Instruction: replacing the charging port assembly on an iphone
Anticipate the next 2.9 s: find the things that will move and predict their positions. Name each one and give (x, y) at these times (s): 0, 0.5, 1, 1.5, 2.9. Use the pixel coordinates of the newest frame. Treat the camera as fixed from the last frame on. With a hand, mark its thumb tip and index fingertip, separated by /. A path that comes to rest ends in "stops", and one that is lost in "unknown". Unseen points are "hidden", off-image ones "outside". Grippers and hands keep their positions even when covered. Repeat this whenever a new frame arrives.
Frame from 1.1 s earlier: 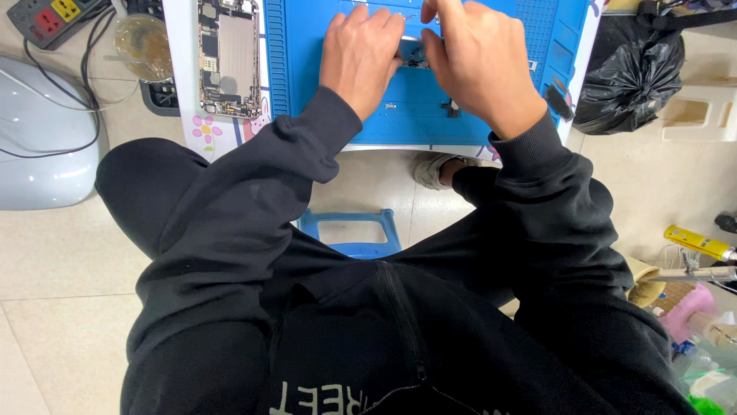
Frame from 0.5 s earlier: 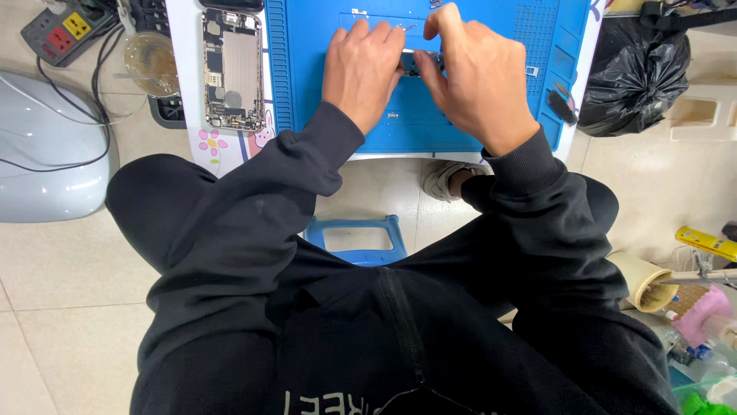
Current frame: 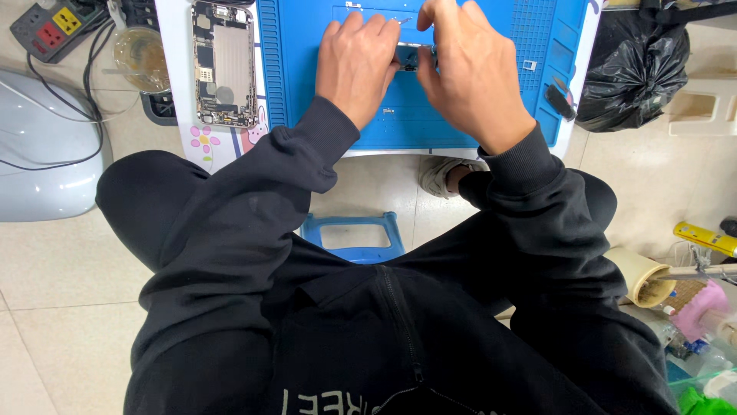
right hand: (429, 50)/(429, 27) (426, 42)/(428, 24) (426, 44)/(419, 30) (423, 49)/(416, 30) (502, 38)/(512, 25)

